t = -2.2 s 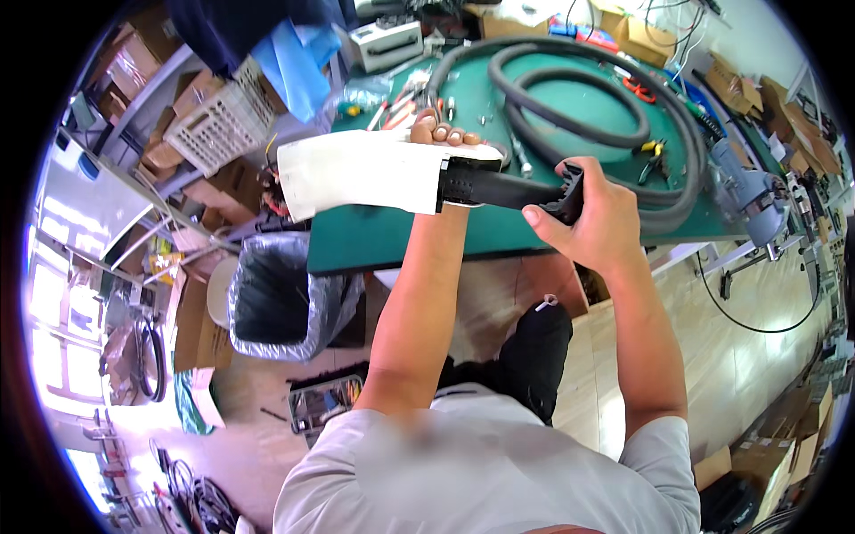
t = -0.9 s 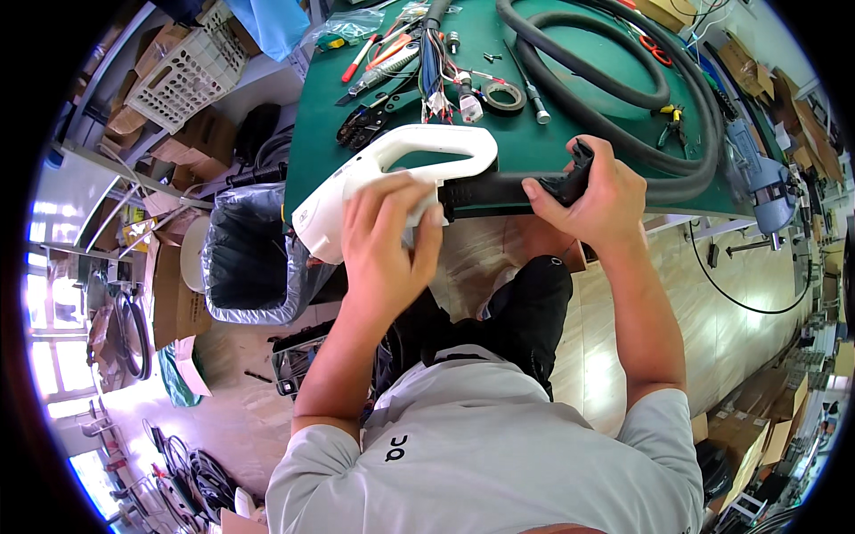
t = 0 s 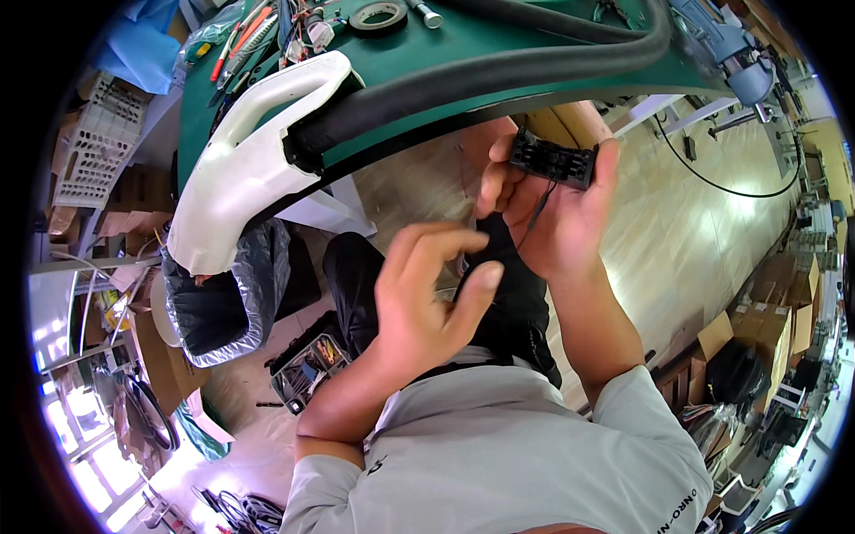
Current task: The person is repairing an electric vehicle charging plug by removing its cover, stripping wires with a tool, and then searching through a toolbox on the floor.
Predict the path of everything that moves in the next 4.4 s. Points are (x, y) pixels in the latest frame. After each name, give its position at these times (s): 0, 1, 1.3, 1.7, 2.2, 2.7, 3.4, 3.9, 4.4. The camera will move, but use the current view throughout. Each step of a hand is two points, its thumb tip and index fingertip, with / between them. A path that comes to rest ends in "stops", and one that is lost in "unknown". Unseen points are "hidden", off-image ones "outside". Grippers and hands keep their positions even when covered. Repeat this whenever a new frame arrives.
white charging plug housing: (243, 167) (243, 167) (243, 167) (243, 167) (243, 167) (243, 167) (266, 160) (253, 136) (262, 140)
black plastic cover with pull cord: (552, 159) (641, 185) (637, 188) (633, 169) hidden hidden hidden hidden hidden
thick black charging cable: (381, 104) (381, 104) (381, 104) (381, 104) (381, 104) (381, 104) (401, 129) (381, 92) (382, 104)
left hand: (486, 259)/(467, 235) (446, 258)/(439, 225) (440, 259)/(434, 235) (402, 252)/(403, 245) (332, 508)/(318, 464) outside (336, 209)/(298, 124) (314, 177)/(283, 97) (318, 181)/(295, 106)
right hand: (631, 144)/(509, 134) (692, 186)/(623, 161) (693, 187)/(622, 162) (674, 177)/(619, 146) unknown

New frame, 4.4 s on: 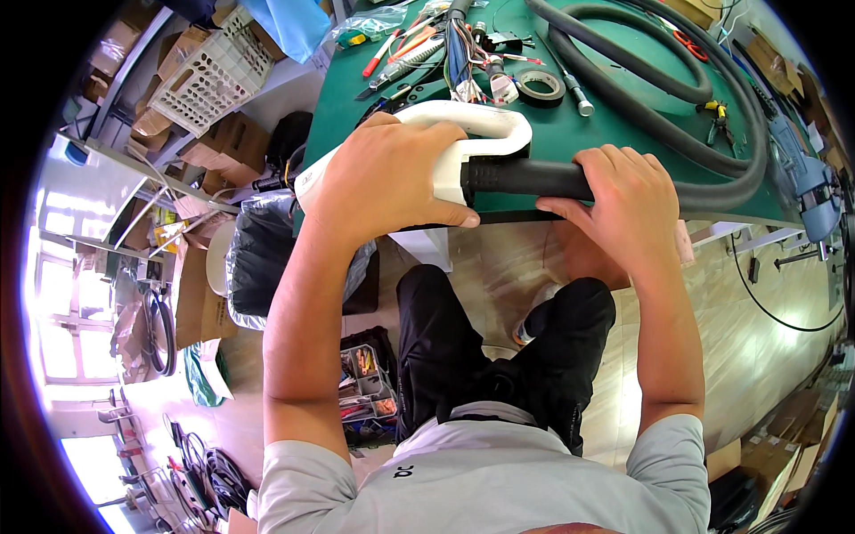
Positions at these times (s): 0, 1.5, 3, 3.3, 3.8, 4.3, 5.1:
left hand: (456, 221)/(455, 143) (470, 213)/(451, 155) (470, 209)/(449, 154) (463, 214)/(456, 151) stops

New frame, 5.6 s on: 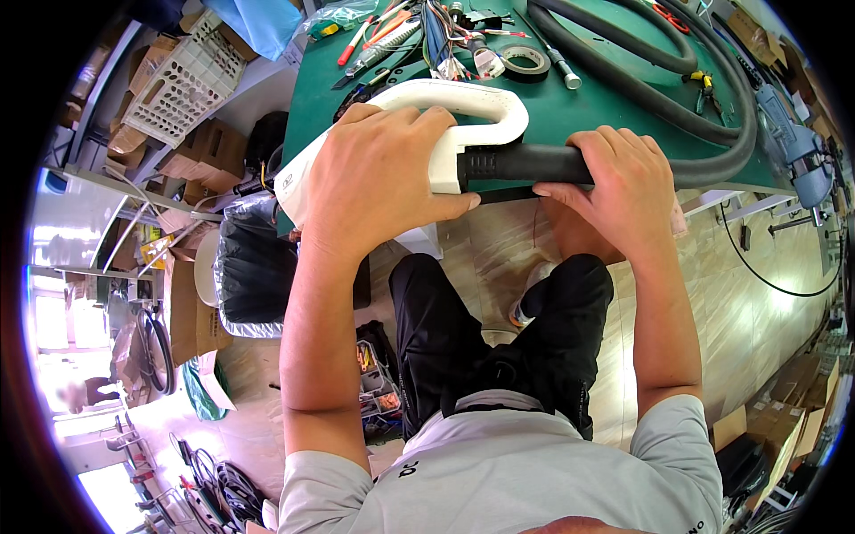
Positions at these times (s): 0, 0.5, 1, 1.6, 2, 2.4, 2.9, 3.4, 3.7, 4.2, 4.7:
white charging plug housing: (394, 139) (394, 139) (394, 139) (393, 140) (389, 147) (384, 151) (403, 135) (435, 109) (502, 52) (671, 173) (650, 333)
thick black charging cable: (534, 163) (535, 162) (535, 162) (534, 163) (540, 165) (546, 159) (542, 145) (656, 164) hidden hidden hidden
right hand: (553, 189)/(583, 149) (546, 187)/(586, 154) (545, 186)/(587, 154) (546, 187)/(586, 154) (546, 187)/(584, 156) (548, 184)/(585, 151) (525, 174)/(567, 145) (616, 169)/(639, 121) (636, 174)/(670, 122) (679, 276)/(668, 183) (650, 250)/(676, 199)

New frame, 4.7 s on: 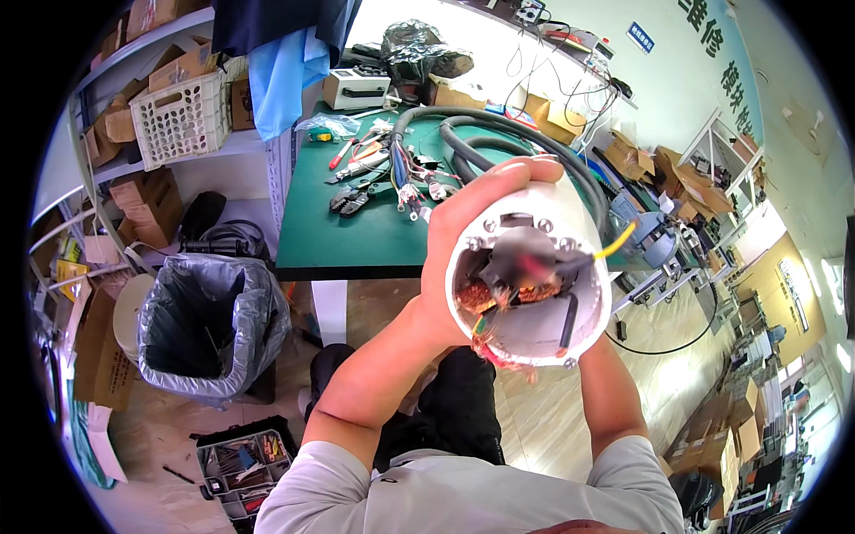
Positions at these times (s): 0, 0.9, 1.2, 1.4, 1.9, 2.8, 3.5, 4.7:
white charging plug housing: (529, 278) (436, 239) (394, 248) (389, 271) (380, 293) (383, 300) (383, 302) (389, 289)
thick black charging cable: hidden hidden (495, 277) (489, 289) (480, 302) (482, 305) (483, 306) (492, 300)
left hand: (556, 294)/(535, 164) (441, 293)/(408, 221) (408, 256)/(387, 232) (405, 272)/(385, 253) (388, 292)/(381, 279) (389, 296)/(383, 283) (389, 297)/(383, 286) (393, 296)/(387, 273)
right hand: (525, 279)/(535, 251) (495, 267)/(512, 250) (472, 273)/(486, 260) (470, 285)/(488, 278) (463, 297)/(479, 287) (466, 300)/(479, 286) (468, 302)/(478, 285) (477, 294)/(488, 279)

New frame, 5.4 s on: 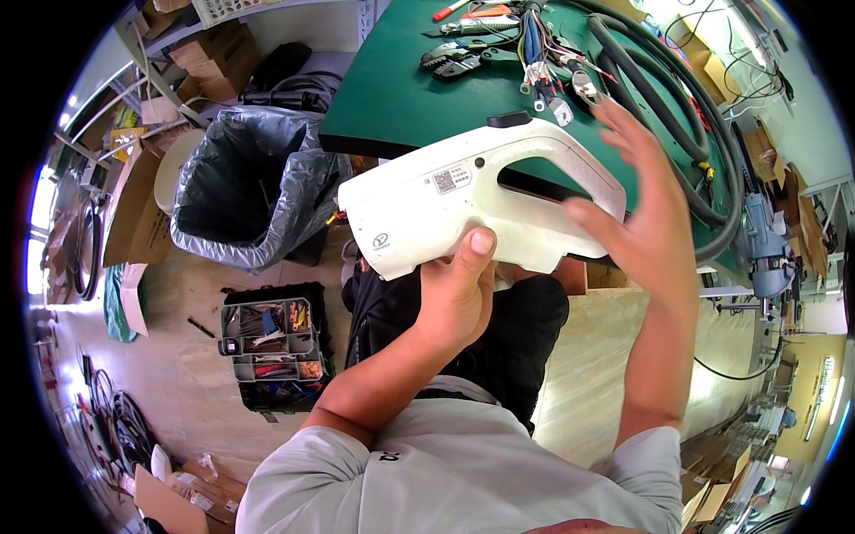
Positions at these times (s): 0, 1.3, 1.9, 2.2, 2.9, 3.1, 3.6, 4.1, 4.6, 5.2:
white charging plug housing: (470, 198) (471, 201) (459, 187) (468, 183) (474, 196) (505, 168) (560, 76) (542, 61) (510, 85) (554, 104)
thick black charging cable: hidden hidden (611, 237) (590, 234) (577, 241) (597, 225) (630, 175) (624, 157) (579, 147) (596, 168)
left hand: (485, 238)/(485, 186) (505, 247)/(521, 221) (465, 210)/(482, 186) (450, 212)/(461, 179) (475, 203)/(472, 172) (490, 201)/(489, 140) (563, 54)/(561, 29) (560, 21)/(566, 20) (501, 116)/(490, 140) (511, 61)/(487, 58)
right hand: (579, 202)/(612, 110) (530, 156)/(507, 109) (576, 155)/(597, 97) (602, 252)/(628, 221) (586, 245)/(610, 239) (606, 233)/(637, 227) (648, 223)/(658, 212) (640, 185)/(660, 178) (590, 171)/(620, 166) (608, 196)/(640, 169)

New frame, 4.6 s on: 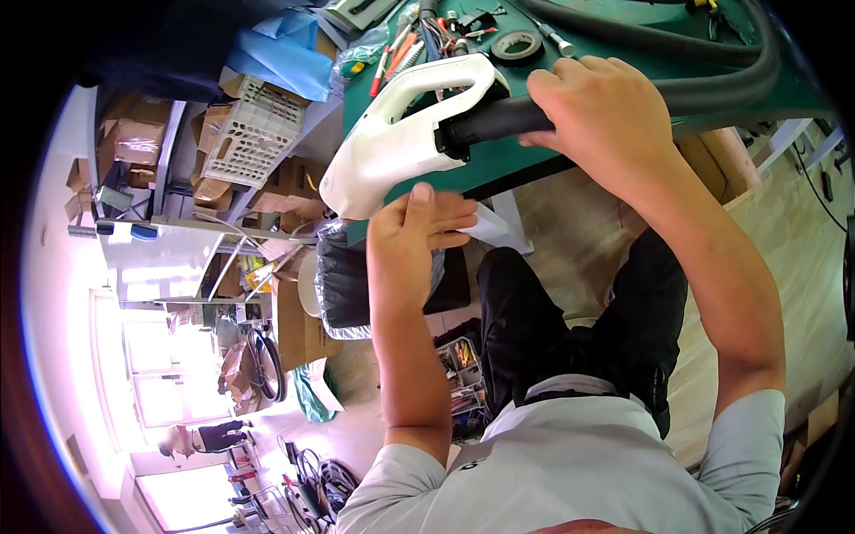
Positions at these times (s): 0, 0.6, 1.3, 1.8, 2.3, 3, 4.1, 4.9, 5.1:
white charging plug housing: (398, 140) (438, 119) (456, 115) (433, 122) (417, 138) (376, 171) hidden hidden hidden
thick black charging cable: (514, 116) (535, 126) (532, 130) (531, 137) (546, 127) (576, 119) hidden hidden hidden
slim screwdriver with silver cap: (552, 35) (552, 35) (552, 35) (552, 35) (552, 35) hidden (497, 321) (494, 298) (486, 298)
left hand: (407, 170)/(439, 177) (387, 120)/(391, 120) (376, 117)/(387, 120) (390, 120)/(394, 126) (399, 117)/(397, 119) (425, 161)/(405, 143) (407, 413)/(413, 406) (446, 394)/(443, 393) (443, 395)/(439, 395)
right hand: (542, 129)/(559, 100) (572, 140)/(568, 91) (568, 140)/(567, 95) (573, 144)/(574, 103) (585, 76)/(587, 63) outside/(601, 2) (486, 330)/(508, 334) (490, 303)/(509, 306) (481, 302)/(500, 305)

